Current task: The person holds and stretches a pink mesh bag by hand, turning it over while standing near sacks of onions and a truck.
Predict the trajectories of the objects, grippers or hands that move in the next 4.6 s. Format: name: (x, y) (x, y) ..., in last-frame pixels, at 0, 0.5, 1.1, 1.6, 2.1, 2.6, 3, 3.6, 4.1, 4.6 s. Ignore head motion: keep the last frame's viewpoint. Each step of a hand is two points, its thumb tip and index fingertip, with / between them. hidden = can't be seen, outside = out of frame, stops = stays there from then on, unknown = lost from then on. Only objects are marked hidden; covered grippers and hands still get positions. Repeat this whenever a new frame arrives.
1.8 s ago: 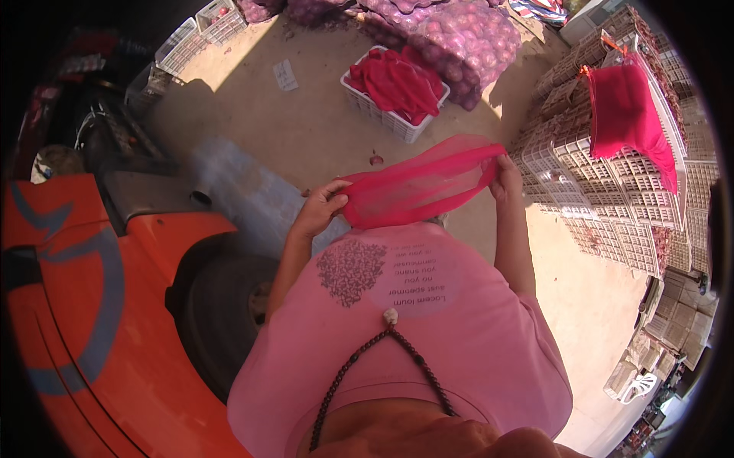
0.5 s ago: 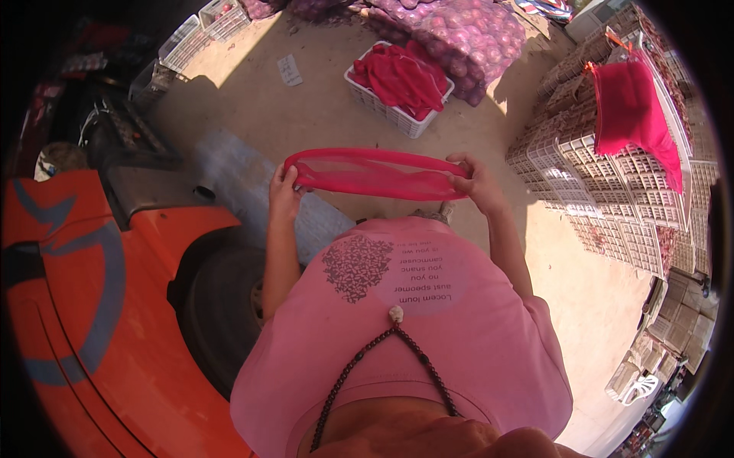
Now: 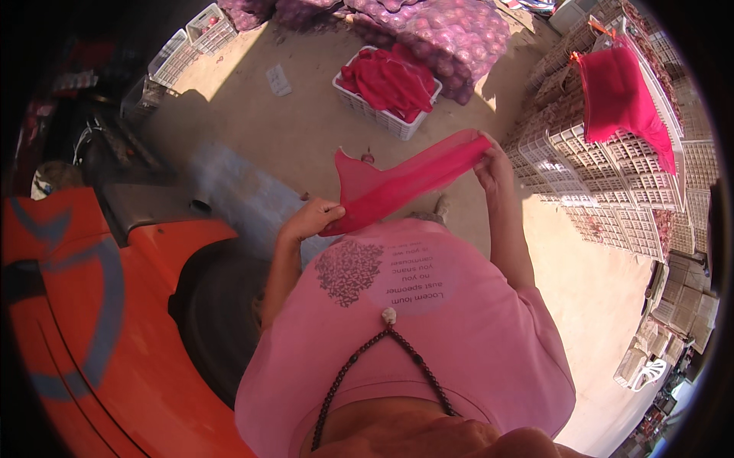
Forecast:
pink mesh bag: (401, 183) (374, 184) (398, 176) (379, 169) (402, 169) (376, 174) (399, 174) (380, 167) (381, 169) (369, 179)
left hand: (343, 213)/(342, 218) (283, 173)/(285, 168) (317, 183)/(330, 179) (292, 170)/(291, 167) (332, 185)/(335, 186) (293, 171)/(290, 167) (331, 184)/(333, 181) (295, 170)/(292, 162) (274, 174)/(289, 171) (288, 182)/(285, 174)
right hand: (483, 140)/(477, 131) (451, 167)/(440, 179) (484, 136)/(471, 132) (456, 161)/(456, 158) (485, 147)/(479, 142) (454, 169)/(453, 161) (483, 145)/(477, 139) (461, 156)/(462, 149) (480, 138)/(468, 147) (451, 181)/(451, 169)

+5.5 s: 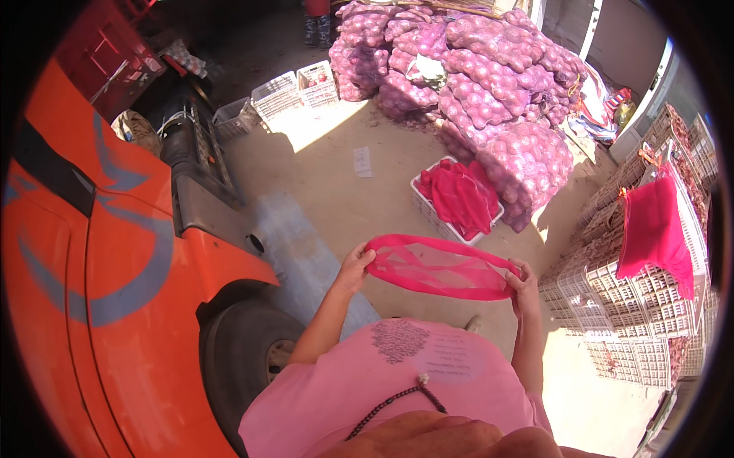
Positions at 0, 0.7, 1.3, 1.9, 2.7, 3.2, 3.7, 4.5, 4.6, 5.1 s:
pink mesh bag: (440, 267) (438, 276) (457, 289) (431, 277) (419, 281) (455, 257) (485, 187) (495, 180) hidden hidden
left hand: (373, 247)/(377, 248) (349, 243)/(365, 246) (385, 258)/(399, 260) (363, 247)/(366, 243) (349, 235)/(366, 237) (386, 231)/(394, 229) (401, 230)/(407, 228) (449, 208)/(454, 208) (463, 211)/(468, 211) (462, 251)/(466, 250)
right hand: (509, 273)/(509, 263) (521, 270)/(511, 263) (530, 271)/(523, 269) (500, 286)/(499, 280) (463, 324)/(466, 310) (504, 289)/(503, 275) (504, 217)/(509, 205) (622, 222)/(626, 215) (645, 235)/(650, 229) (638, 245)/(643, 234)

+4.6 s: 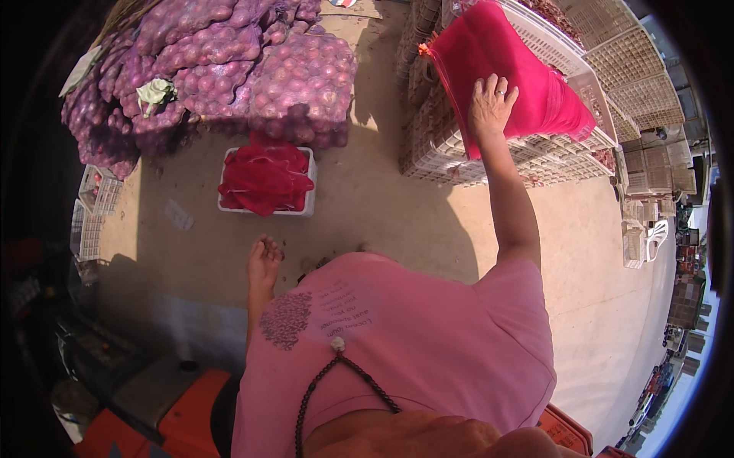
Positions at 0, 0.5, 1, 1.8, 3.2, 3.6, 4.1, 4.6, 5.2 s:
pink mesh bag: (508, 78) (508, 78) (491, 78) (329, 268) (252, 371) (236, 376) (236, 379) (241, 399) (254, 370)
left hand: (259, 242)/(264, 236) (292, 268)/(296, 263) (290, 297)/(291, 291) (285, 320)/(278, 307) (241, 370)/(236, 365) (222, 386)/(217, 383) (216, 384)/(210, 378) (211, 402)/(214, 396) (268, 378)/(254, 365)
right hand: (482, 94)/(485, 81) (478, 101)/(477, 83) (459, 103)/(455, 101) (302, 327)/(300, 325) (283, 299)/(280, 299) (278, 304)/(274, 303) (286, 303)/(284, 302) (292, 325)/(290, 323) (277, 302)/(266, 297)

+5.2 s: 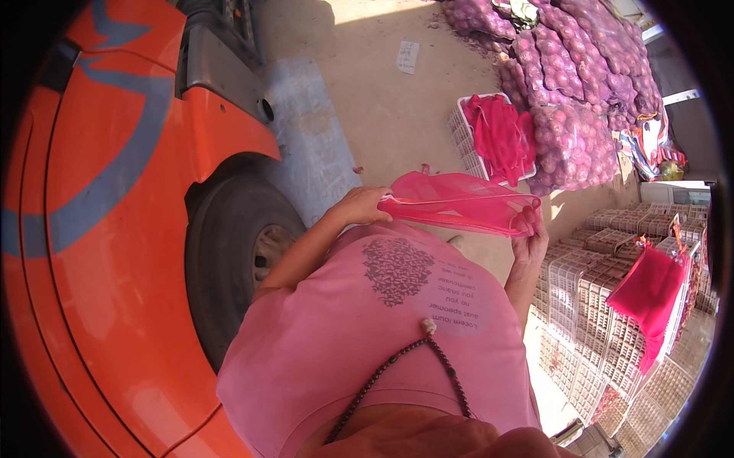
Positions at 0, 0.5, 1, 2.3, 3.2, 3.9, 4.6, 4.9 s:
pink mesh bag: (459, 204) (414, 190) (430, 187) (445, 199) (450, 204) (422, 188) (430, 191) (432, 197)
left hand: (389, 214)/(392, 192) (335, 143)/(338, 136) (335, 139)/(356, 143) (376, 177)/(375, 165) (372, 159)/(387, 170) (346, 142)/(349, 134) (356, 144)/(366, 149) (357, 154)/(357, 147)
right hand: (539, 212)/(536, 200) (481, 229)/(483, 219) (522, 203)/(514, 206) (518, 213)/(514, 208) (530, 219)/(530, 211) (478, 231)/(478, 223) (512, 217)/(507, 220) (508, 220)/(502, 225)

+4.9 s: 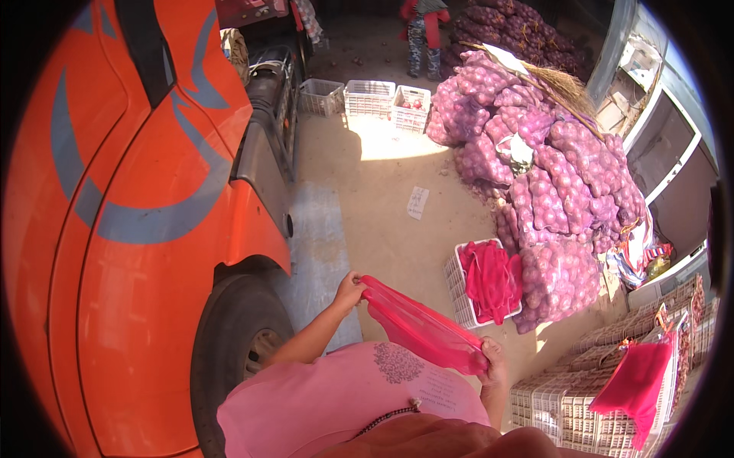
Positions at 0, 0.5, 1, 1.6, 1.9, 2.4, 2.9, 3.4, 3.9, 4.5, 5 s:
pink mesh bag: (423, 326) (406, 319) (432, 325) (411, 317) (404, 312) (421, 317) (434, 328) (414, 317) (424, 320) (407, 323) (422, 325)
left hand: (365, 283)/(366, 277) (355, 277)/(359, 269) (373, 289)/(376, 303) (353, 279)/(351, 273) (354, 275)/(356, 270) (361, 275)/(365, 273) (372, 287)/(371, 300) (356, 273)/(357, 268) (377, 297)/(374, 306) (358, 275)/(361, 272) (357, 271)/(370, 277)
right hand: (486, 343)/(481, 348) (465, 343)/(462, 345) (506, 337)/(501, 334) (469, 344)/(470, 344) (472, 343)/(472, 341) (478, 343)/(474, 338) (515, 338)/(505, 340) (473, 344)/(472, 337) (491, 341)/(491, 337) (456, 354)/(455, 349) (491, 348)/(483, 342)

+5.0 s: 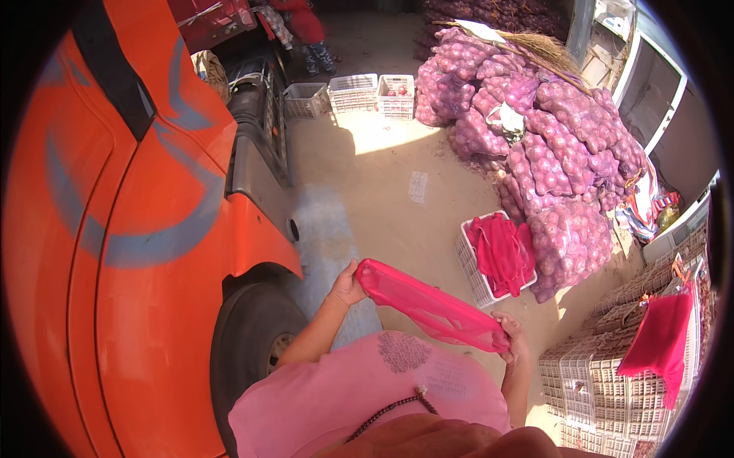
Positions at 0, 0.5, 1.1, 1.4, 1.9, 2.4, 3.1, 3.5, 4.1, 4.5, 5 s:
pink mesh bag: (431, 306) (428, 304) (425, 303) (432, 303) (439, 294) (454, 300) (444, 308) (434, 286) (446, 292) (428, 301) (444, 299)
left hand: (360, 262)/(374, 266) (371, 270)/(375, 264) (368, 264)/(369, 260) (378, 276)/(382, 272) (376, 274)/(377, 272) (399, 292)/(400, 288) (377, 287)/(372, 281) (358, 290)/(355, 285) (384, 299)/(389, 307) (358, 289)/(358, 283) (388, 308)/(393, 309)
right hand: (505, 321)/(497, 315) (494, 327)/(492, 323) (480, 333)/(479, 322) (501, 317)/(499, 314) (499, 301)/(499, 293) (515, 295)/(513, 292) (498, 318)/(495, 309) (496, 267)/(491, 268) (508, 264)/(502, 258) (485, 302)/(481, 295) (508, 273)/(505, 262)

